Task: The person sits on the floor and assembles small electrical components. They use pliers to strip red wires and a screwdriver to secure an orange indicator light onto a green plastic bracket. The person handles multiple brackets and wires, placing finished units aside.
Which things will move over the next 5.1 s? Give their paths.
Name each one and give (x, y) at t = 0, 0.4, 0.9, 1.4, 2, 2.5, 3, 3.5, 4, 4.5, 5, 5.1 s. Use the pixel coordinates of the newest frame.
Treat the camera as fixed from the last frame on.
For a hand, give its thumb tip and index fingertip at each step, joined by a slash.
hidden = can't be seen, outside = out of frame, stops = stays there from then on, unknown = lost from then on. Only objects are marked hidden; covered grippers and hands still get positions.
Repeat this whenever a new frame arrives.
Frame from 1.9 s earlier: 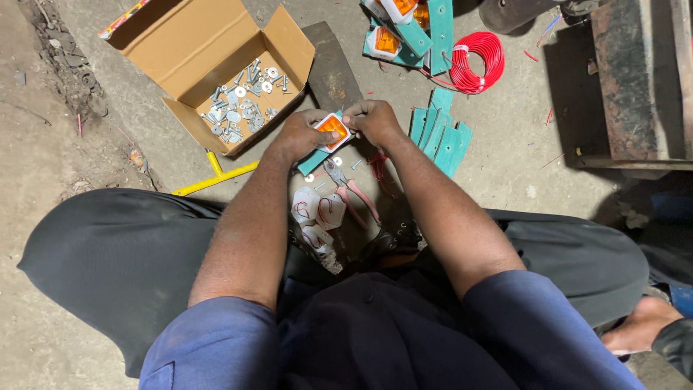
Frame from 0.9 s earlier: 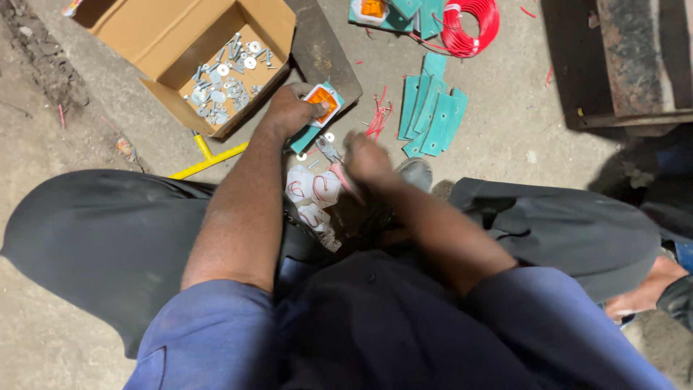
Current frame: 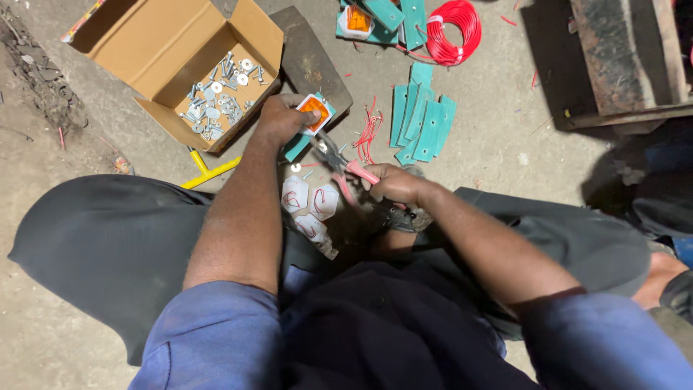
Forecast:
orange indicator light on green bracket: (310, 120) (310, 120) (312, 120) (314, 120) (317, 118) (312, 118) (307, 108) (340, 96) (348, 94) (355, 90) (318, 103) (318, 107)
pink-handled pliers: (344, 168) (351, 111) (357, 112) (346, 117) (356, 102) (374, 100) (362, 182) stops
left hand: (317, 114)/(311, 105) (319, 115)/(311, 106) (321, 116)/(315, 106) (322, 117)/(317, 107) (323, 114)/(315, 105) (321, 114)/(311, 107) (314, 102)/(296, 82) (333, 104)/(321, 79) (344, 117)/(338, 96) (347, 106)/(346, 101) (319, 116)/(312, 106) (319, 120)/(309, 114)
right hand: (377, 198)/(362, 189) (367, 163)/(367, 150) (354, 135)/(357, 116) (348, 128)/(353, 124) (360, 110)/(356, 108) (374, 120)/(374, 112) (361, 191)/(369, 174) (368, 109)/(362, 103) (376, 119)/(366, 95) (342, 122)/(332, 126) (367, 144)/(366, 147) (369, 136)/(367, 137)

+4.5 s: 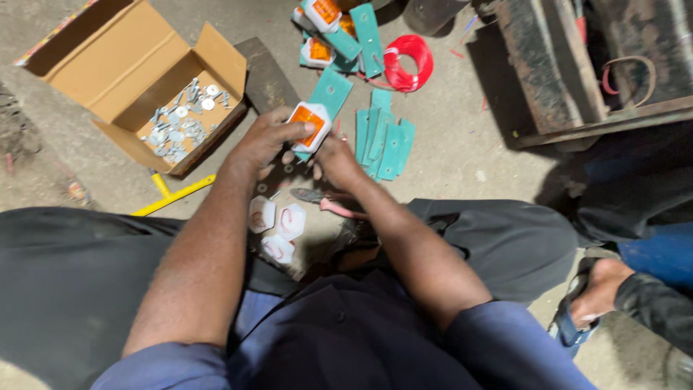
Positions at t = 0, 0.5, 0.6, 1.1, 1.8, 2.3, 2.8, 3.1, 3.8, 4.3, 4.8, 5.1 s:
orange indicator light on green bracket: (317, 114) (283, 126) (284, 130) (290, 138) (282, 132) stops
left hand: (309, 128)/(310, 124) (285, 138)/(278, 129) (285, 142)/(276, 137) (287, 150)/(278, 138) (283, 152)/(274, 130) (282, 152)/(276, 131) (284, 144)/(278, 133) (283, 145)/(278, 133) (289, 142)/(285, 134) (290, 143)/(285, 133) (289, 141)/(280, 133) (292, 140)/(288, 136)
right hand: (307, 144)/(299, 148) (335, 165)/(334, 168) (336, 158)/(335, 158) (324, 159)/(328, 155) (295, 146)/(297, 121) (291, 152)/(294, 120) (301, 127)/(298, 120) (295, 110)/(291, 103) (296, 125)/(296, 126) (288, 125)/(287, 123) (291, 129)/(291, 124) (291, 127)/(293, 124)

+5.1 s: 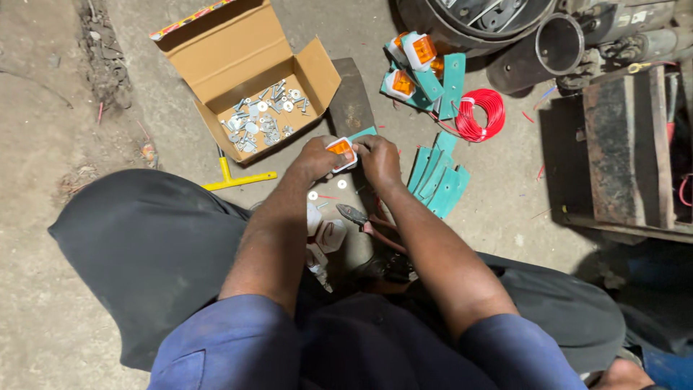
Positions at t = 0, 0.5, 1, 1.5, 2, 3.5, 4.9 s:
orange indicator light on green bracket: (345, 151) (351, 149) (352, 147) (351, 148) (351, 150) (352, 149) (412, 153)
pink-handled pliers: (372, 225) (371, 224) (383, 215) (393, 159) (394, 154) (412, 141) (372, 236)
left hand: (352, 158)/(348, 153) (351, 156)/(345, 151) (351, 156)/(342, 146) (352, 155)/(344, 149) (351, 158)/(346, 148) (351, 157)/(346, 149) (398, 163)/(402, 144)
right hand: (355, 146)/(357, 144) (371, 221)/(382, 210) (390, 232)/(390, 218) (390, 172)/(388, 164) (391, 167)/(391, 157) (407, 153)/(395, 155) (404, 156)/(403, 148)

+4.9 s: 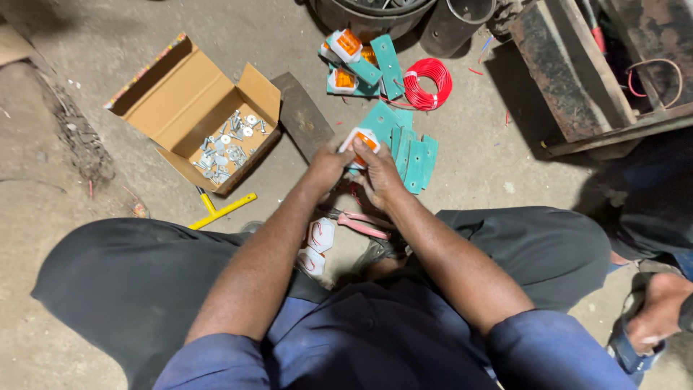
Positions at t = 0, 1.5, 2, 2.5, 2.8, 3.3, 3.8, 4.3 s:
orange indicator light on green bracket: (368, 135) (361, 156) (360, 157) (352, 151) (363, 136) (374, 135) (364, 132) (365, 133)
left hand: (359, 149)/(359, 130) outside/(613, 359) (620, 364)/(632, 327) (352, 67)/(349, 90) (251, 28)/(268, 54) (242, 43)/(258, 65) (246, 47)/(260, 66) outside
right hand: (358, 138)/(360, 134) (345, 167)/(360, 159) (343, 163)/(359, 153) (346, 147)/(350, 142) (349, 136)/(354, 128) (369, 126)/(365, 128) (351, 136)/(352, 130) (352, 137)/(354, 127)

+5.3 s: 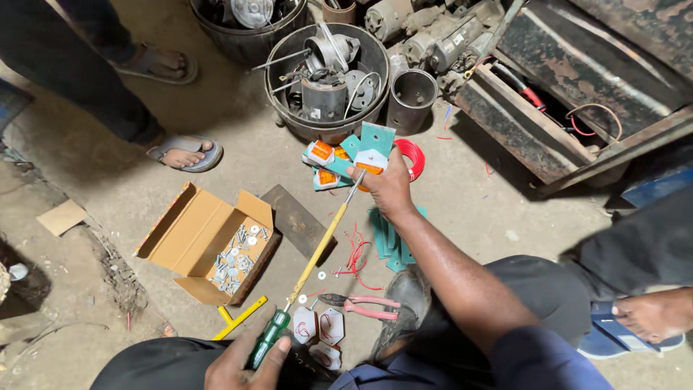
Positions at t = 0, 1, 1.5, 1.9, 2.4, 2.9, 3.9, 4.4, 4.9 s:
long yellow screwdriver with green handle: (306, 273) hidden hidden hidden (322, 264) (330, 252) (310, 245) (321, 263) (320, 245)

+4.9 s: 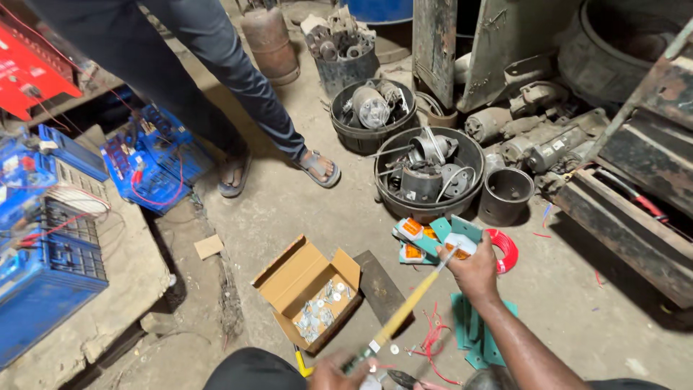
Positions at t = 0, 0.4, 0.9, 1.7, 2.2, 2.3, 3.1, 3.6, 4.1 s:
orange indicator light on green bracket: (462, 241) (460, 243) (460, 243) (456, 249) (458, 248) (456, 250) (392, 331) (392, 340) (390, 339)
long yellow screwdriver with green handle: (397, 319) (397, 322) (389, 308) (388, 314) (392, 343) (385, 338) (342, 375) (343, 379) (349, 368)
left hand: (364, 357)/(360, 345) (368, 366)/(363, 352) (357, 351)/(351, 338) (364, 354)/(361, 347) (362, 370)/(365, 367) (356, 366)/(355, 358) outside outside outside/(329, 382)
right hand: (439, 249)/(465, 234) (437, 251)/(463, 237) (438, 252)/(464, 238) (435, 255)/(459, 240) (436, 258)/(462, 238) (433, 260)/(460, 240) (382, 352)/(401, 324) (388, 361)/(403, 331) (383, 362)/(401, 334)

